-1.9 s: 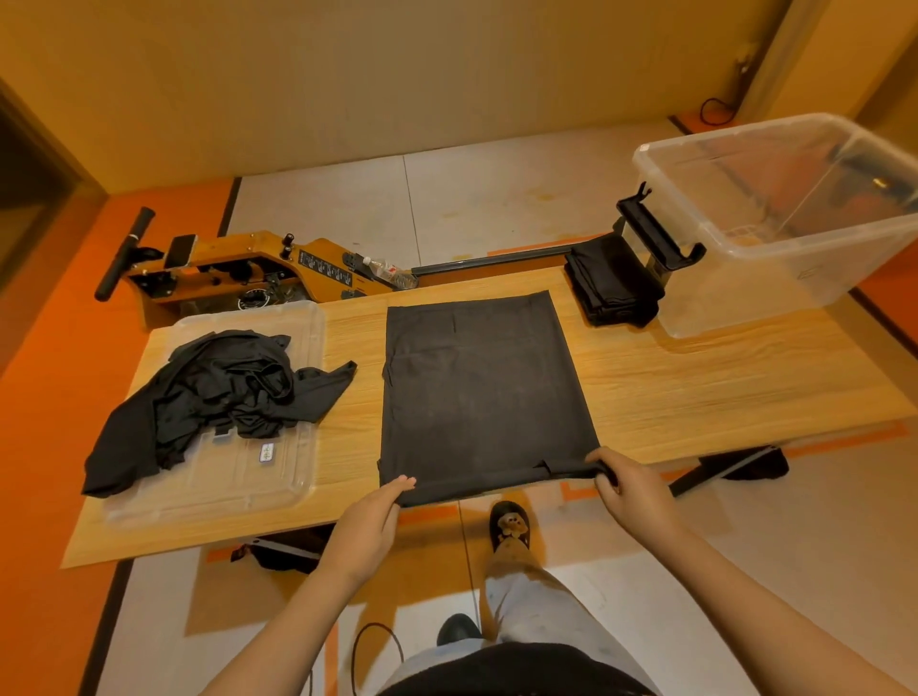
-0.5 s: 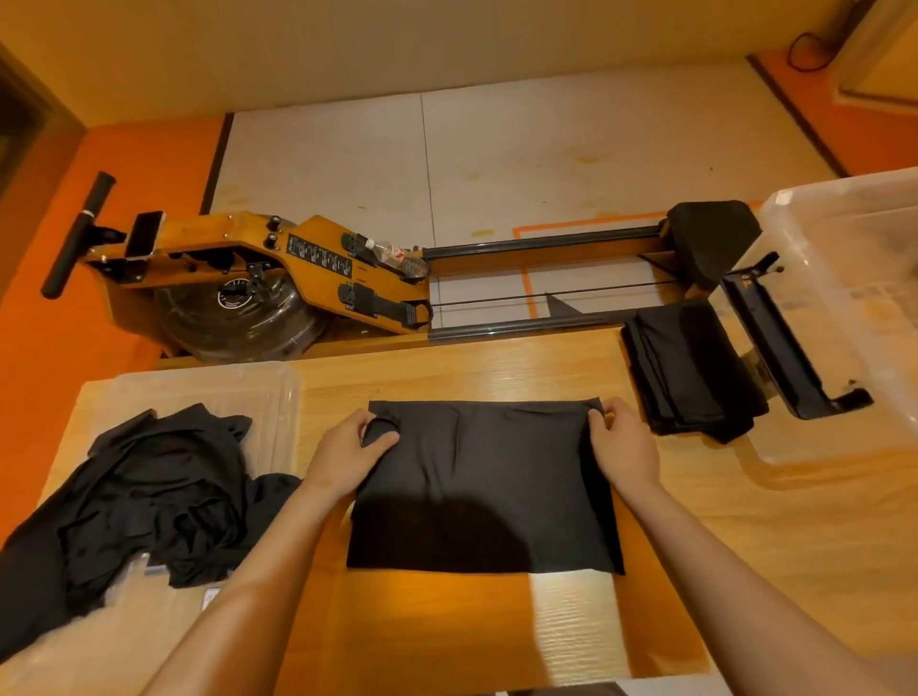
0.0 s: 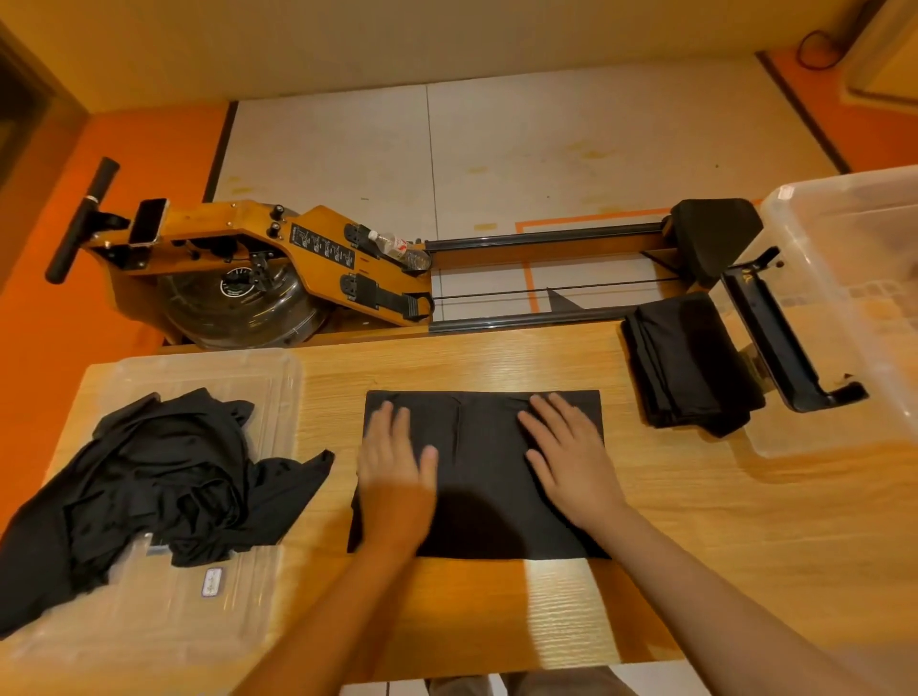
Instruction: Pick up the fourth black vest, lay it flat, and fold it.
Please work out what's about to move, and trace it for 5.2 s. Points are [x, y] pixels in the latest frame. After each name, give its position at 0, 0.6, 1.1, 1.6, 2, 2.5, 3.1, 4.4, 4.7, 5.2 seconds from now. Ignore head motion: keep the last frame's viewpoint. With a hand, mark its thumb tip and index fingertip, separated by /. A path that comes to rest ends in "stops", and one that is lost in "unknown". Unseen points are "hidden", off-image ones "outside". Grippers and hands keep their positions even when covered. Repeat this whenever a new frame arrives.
black vest: [480, 474] [470, 477] [499, 466] [494, 477] [495, 492] [498, 514] [494, 550] [486, 488] [474, 487] [478, 478]
left hand: [426, 442]/[402, 412] [440, 444]/[428, 397] [475, 526]/[479, 467] [473, 538]/[452, 489] [493, 655]/[471, 563] outside/[449, 620] outside/[451, 668] [412, 431]/[401, 436] [456, 471]/[442, 436] [442, 467]/[458, 415]
right hand: [533, 446]/[529, 415] [520, 510]/[532, 470] [509, 530]/[527, 491] [540, 483]/[549, 448] [506, 618]/[511, 546] [592, 665]/[532, 595] outside/[541, 641] [543, 428]/[553, 415] [487, 468]/[479, 435] [508, 468]/[521, 427]

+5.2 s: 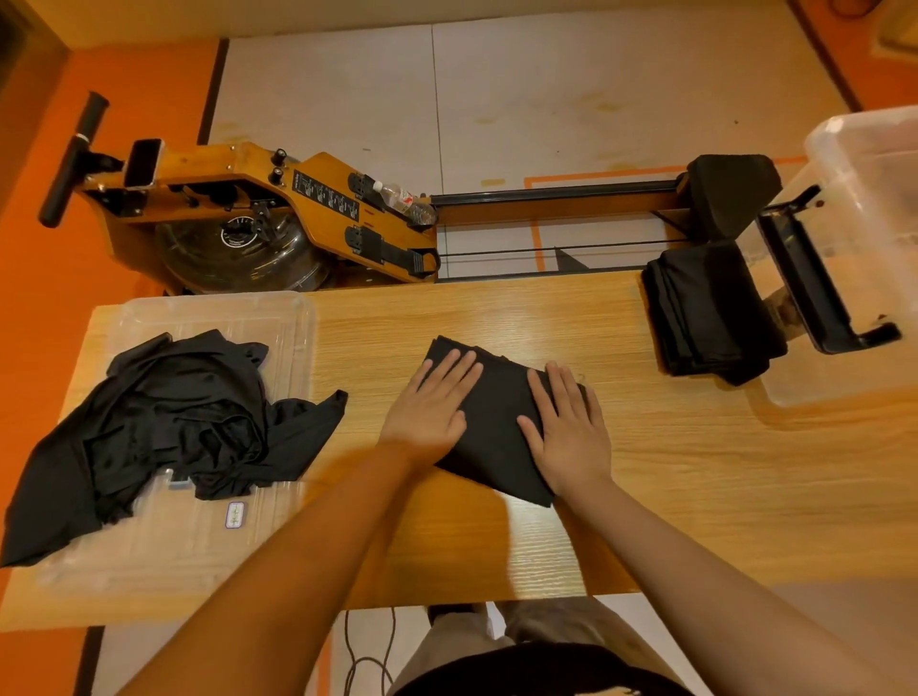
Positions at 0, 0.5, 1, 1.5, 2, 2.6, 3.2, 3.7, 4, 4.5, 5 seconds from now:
black vest: [495, 422] [485, 440] [475, 423] [491, 459] [489, 516] [488, 526] [487, 493] [478, 501] [482, 491] [490, 513] [513, 544]
left hand: [461, 410]/[476, 360] [485, 371]/[494, 320] [476, 474]/[455, 427] [500, 567]/[471, 483] [419, 610]/[469, 549] [443, 524]/[454, 518] [429, 462]/[414, 458] [453, 495]/[439, 463] [472, 501]/[455, 450] [492, 532]/[474, 464] [496, 516]/[507, 479]
right hand: [525, 412]/[538, 373] [522, 480]/[547, 437] [497, 459]/[493, 415] [487, 579]/[502, 483] [552, 598]/[507, 548] [539, 523]/[534, 523] [522, 447]/[544, 448] [498, 485]/[493, 466] [486, 496]/[482, 454] [497, 515]/[497, 474] [548, 533]/[544, 494]

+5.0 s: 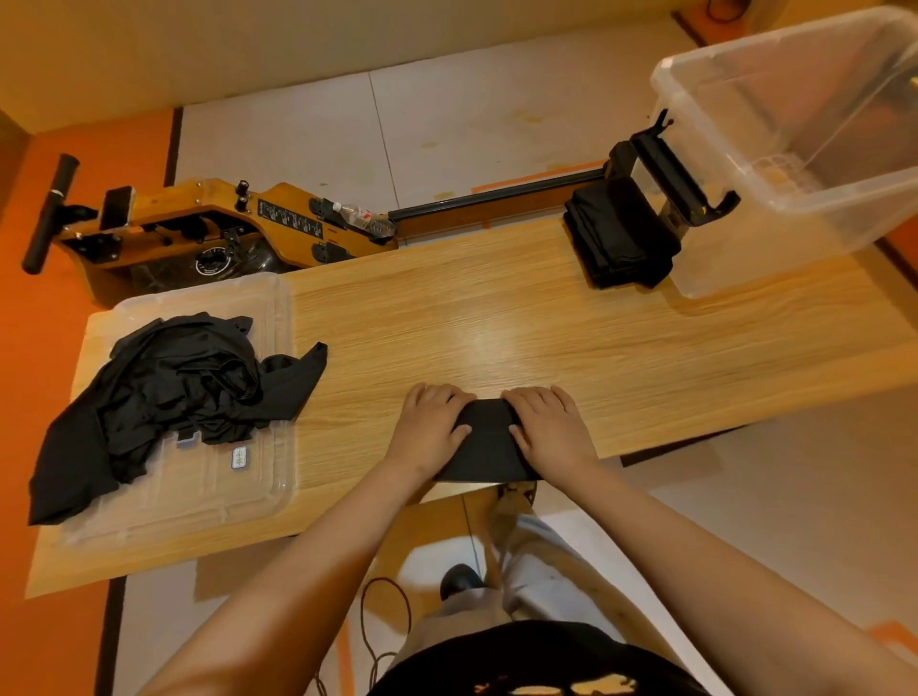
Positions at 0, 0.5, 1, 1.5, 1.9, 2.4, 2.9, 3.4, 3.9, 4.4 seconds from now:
black vest: [488, 441] [503, 388] [529, 332] [525, 343] [531, 345] [596, 256] [612, 263] [617, 264] [610, 257] [610, 249]
left hand: [469, 417]/[474, 387] [486, 346]/[491, 336] [515, 326]/[514, 313] [507, 307]/[482, 289] [517, 297]/[509, 294] [600, 174]/[600, 167] [606, 176]/[602, 166] [607, 182]/[602, 174] [580, 204]/[559, 196] [604, 228]/[595, 221]
right hand: [516, 425]/[509, 398] [534, 347]/[533, 335] [557, 352]/[558, 336] [566, 301]/[574, 281] [573, 313]/[586, 314] [652, 223]/[666, 232] [650, 242]/[678, 246] [651, 244]/[667, 247] [618, 255]/[631, 229] [607, 254]/[619, 227]

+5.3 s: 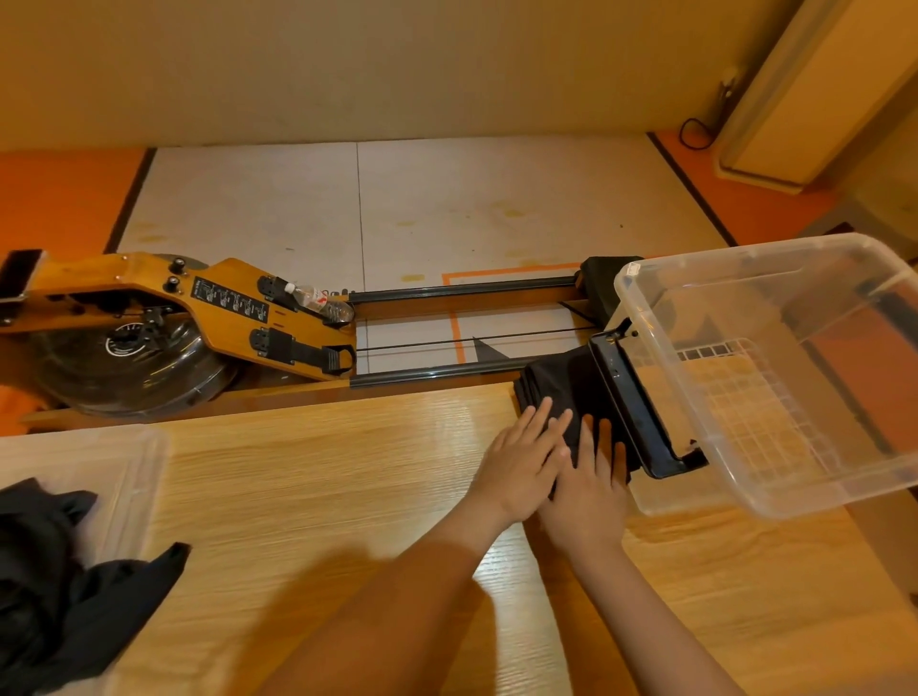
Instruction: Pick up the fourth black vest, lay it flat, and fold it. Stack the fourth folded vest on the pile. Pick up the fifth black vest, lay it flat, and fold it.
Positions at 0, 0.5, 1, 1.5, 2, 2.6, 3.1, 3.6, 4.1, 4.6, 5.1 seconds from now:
black vest: [79, 603] [79, 603] [79, 603] [108, 550] [108, 572] [120, 536] [379, 526] [367, 474] [370, 428] [369, 536] [351, 507]
left hand: [569, 444]/[569, 403] [477, 459]/[462, 405] [178, 564]/[141, 513] [11, 636]/outside outside [135, 553]/[142, 535] [278, 605]/[282, 622] [166, 433]/[164, 436] [230, 513]/[188, 518] [367, 534]/[383, 499] [280, 482]/[279, 484]
right hand: [539, 469]/[567, 429] [493, 494]/[521, 441] [261, 559]/[273, 504] [22, 626]/[26, 555] outside/[15, 583] [207, 529]/[209, 545] [533, 555]/[525, 563] [571, 383]/[554, 416] [543, 360]/[507, 367] [366, 499]/[380, 492] [403, 569]/[407, 547]

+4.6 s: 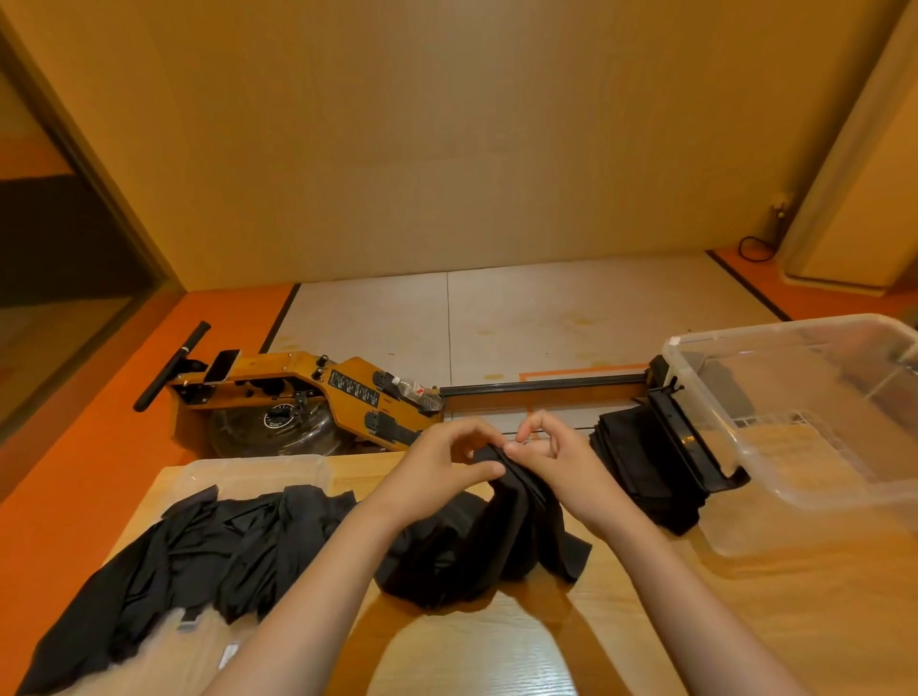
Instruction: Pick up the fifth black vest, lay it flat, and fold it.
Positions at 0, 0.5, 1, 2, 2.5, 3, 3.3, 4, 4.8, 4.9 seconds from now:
black vest: [480, 538] [467, 526] [443, 549] [451, 560] [460, 548] [451, 422] [449, 378] [458, 316] [455, 501] [465, 532]
left hand: [506, 463]/[515, 443] [469, 417]/[470, 416] [352, 545]/[332, 494] [375, 533]/[366, 524] [359, 504]/[339, 501] [288, 332]/[288, 342] [244, 236]/[251, 232] [261, 124]/[266, 125] [333, 586]/[329, 583] [347, 649]/[339, 645]
right hand: [506, 442]/[513, 442] [513, 543]/[515, 528] [538, 561]/[541, 551] [574, 558]/[576, 551] [580, 491]/[579, 491] [593, 274]/[592, 276] [629, 172]/[628, 167] [639, 94]/[632, 97] [626, 516]/[623, 520] [623, 555]/[624, 570]

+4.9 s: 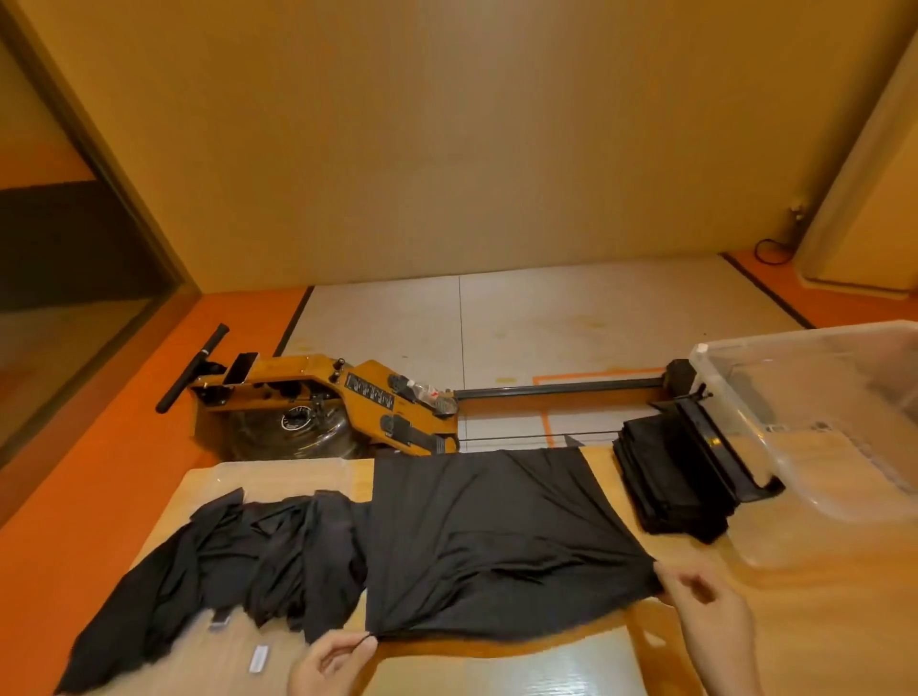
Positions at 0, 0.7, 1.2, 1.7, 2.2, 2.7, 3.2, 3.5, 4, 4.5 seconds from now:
black vest: [495, 542] [501, 583] [504, 584] [504, 587] [500, 599] [498, 602] [503, 598] [518, 641] outside outside
left hand: [376, 658]/[370, 654] outside [377, 695]/outside outside outside [369, 694]/outside [338, 689]/outside outside outside outside
right hand: [655, 568]/[657, 584] [694, 692]/[688, 686] [671, 662]/[662, 683] [669, 693]/[671, 694] outside outside [707, 676]/[697, 692] outside outside outside

